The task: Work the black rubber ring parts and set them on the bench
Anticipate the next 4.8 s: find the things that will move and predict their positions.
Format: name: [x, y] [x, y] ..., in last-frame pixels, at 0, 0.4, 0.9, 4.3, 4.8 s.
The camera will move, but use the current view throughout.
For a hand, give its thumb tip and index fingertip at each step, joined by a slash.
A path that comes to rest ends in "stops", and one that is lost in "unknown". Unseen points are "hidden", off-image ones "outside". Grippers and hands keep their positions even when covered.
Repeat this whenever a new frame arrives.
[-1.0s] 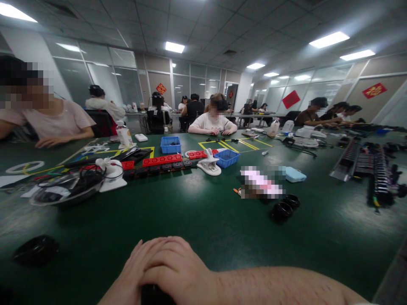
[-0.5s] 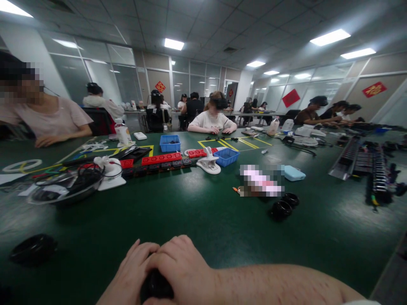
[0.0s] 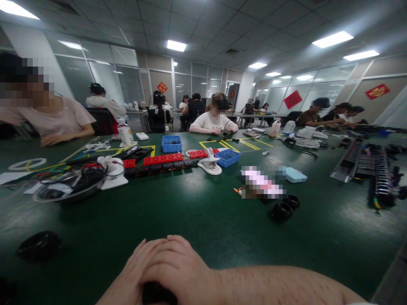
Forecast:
black rubber ring: [158, 293] [158, 284] [154, 296] [167, 279] [167, 275]
left hand: [160, 292]/[172, 248] [160, 295]/[168, 255] [157, 290]/[175, 253] outside/[170, 237] outside/[171, 239]
right hand: outside/[139, 283] outside/[149, 260] outside/[138, 290] unknown

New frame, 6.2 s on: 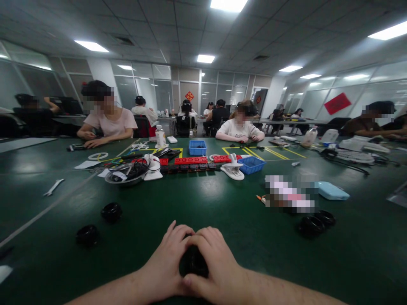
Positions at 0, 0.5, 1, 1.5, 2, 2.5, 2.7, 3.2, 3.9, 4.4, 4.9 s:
black rubber ring: [193, 263] [192, 269] [194, 263] [193, 265] [193, 269] [193, 265] [192, 269] [194, 268] [193, 275] [193, 267] [193, 272]
left hand: [198, 294]/[202, 244] [188, 282]/[201, 260] [195, 293]/[200, 238] [190, 282]/[200, 255] [197, 288]/[203, 246] [195, 284]/[200, 252] [189, 283]/[200, 264] [196, 303]/[200, 249] [192, 290]/[207, 253] [192, 282]/[201, 256] [190, 284]/[203, 254]
right hand: [184, 282]/[185, 249] [195, 282]/[183, 266] [188, 274]/[186, 248] [188, 281]/[184, 256] [189, 286]/[181, 258] [185, 279]/[185, 254] [197, 285]/[184, 270] [190, 279]/[185, 256] [197, 296]/[181, 277] [187, 278]/[183, 257] [194, 286]/[181, 266]

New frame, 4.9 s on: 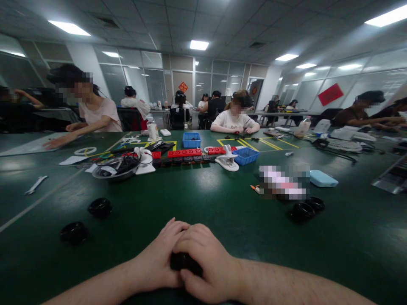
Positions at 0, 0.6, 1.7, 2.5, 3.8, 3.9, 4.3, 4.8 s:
black rubber ring: [186, 262] [185, 259] [186, 257] [187, 252] [186, 258] [186, 258] [187, 253] [185, 256]
left hand: [184, 274]/[197, 244] [183, 271]/[193, 245] [183, 272]/[195, 249] [189, 273]/[194, 242] [181, 267]/[192, 249] [182, 269]/[196, 241] [189, 281]/[193, 232] [181, 269]/[194, 251]
right hand: [185, 276]/[173, 258] [182, 270]/[174, 250] [187, 268]/[177, 252] [184, 254]/[184, 242] [196, 271]/[176, 257] [194, 271]/[175, 252] [181, 267]/[181, 237] [190, 268]/[177, 256]

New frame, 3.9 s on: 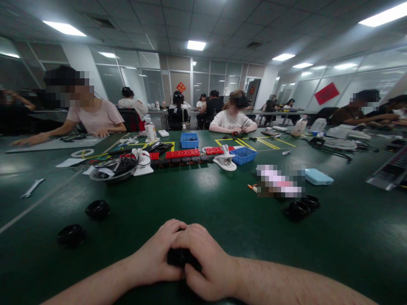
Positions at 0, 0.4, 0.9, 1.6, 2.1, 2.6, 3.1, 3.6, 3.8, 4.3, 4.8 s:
left hand: [180, 269]/[193, 241] [187, 280]/[191, 232] [179, 268]/[192, 250] [185, 269]/[194, 241] [178, 273]/[200, 233] [184, 272]/[197, 235] [185, 272]/[196, 232] [183, 270]/[192, 249] [178, 269]/[196, 247] [188, 280]/[192, 238] [179, 267]/[195, 241]
right hand: [191, 270]/[172, 252] [178, 267]/[178, 237] [187, 267]/[174, 255] [176, 265]/[179, 244] [188, 276]/[171, 255] [179, 267]/[177, 247] [183, 276]/[172, 252] [184, 267]/[175, 250] [194, 278]/[173, 265] [176, 273]/[176, 242] [193, 274]/[172, 258]

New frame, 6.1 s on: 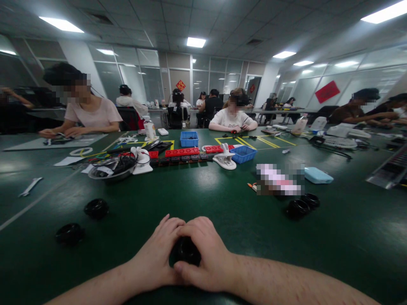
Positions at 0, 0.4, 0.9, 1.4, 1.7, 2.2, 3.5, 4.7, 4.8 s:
left hand: [187, 273]/[192, 234] [181, 264]/[193, 243] [187, 273]/[193, 231] [180, 267]/[196, 234] [186, 269]/[193, 230] [183, 267]/[195, 244] [183, 265]/[194, 229] [189, 267]/[193, 233] [189, 265]/[193, 238]
right hand: [176, 269]/[176, 239] [186, 263]/[174, 249] [176, 273]/[175, 239] [191, 271]/[171, 254] [181, 268]/[174, 240] [187, 265]/[172, 253] [186, 265]/[174, 239] [177, 265]/[177, 232] [177, 262]/[177, 233]

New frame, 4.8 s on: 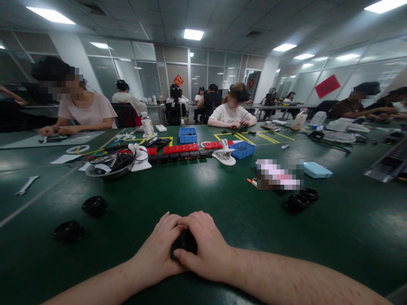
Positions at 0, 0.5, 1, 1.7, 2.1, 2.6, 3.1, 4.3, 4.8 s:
left hand: [189, 259]/[193, 233] [183, 257]/[195, 229] [184, 255]/[192, 236] [188, 263]/[194, 227] [189, 266]/[190, 232] [183, 261]/[192, 241] [189, 271]/[190, 231] [184, 259]/[196, 238] [189, 268]/[191, 230]
right hand: [177, 257]/[177, 229] [189, 259]/[173, 241] [182, 252]/[177, 238] [183, 253]/[179, 231] [180, 254]/[177, 233] [190, 261]/[174, 246] [173, 264]/[178, 233] [189, 260]/[175, 248] [175, 259]/[179, 232]

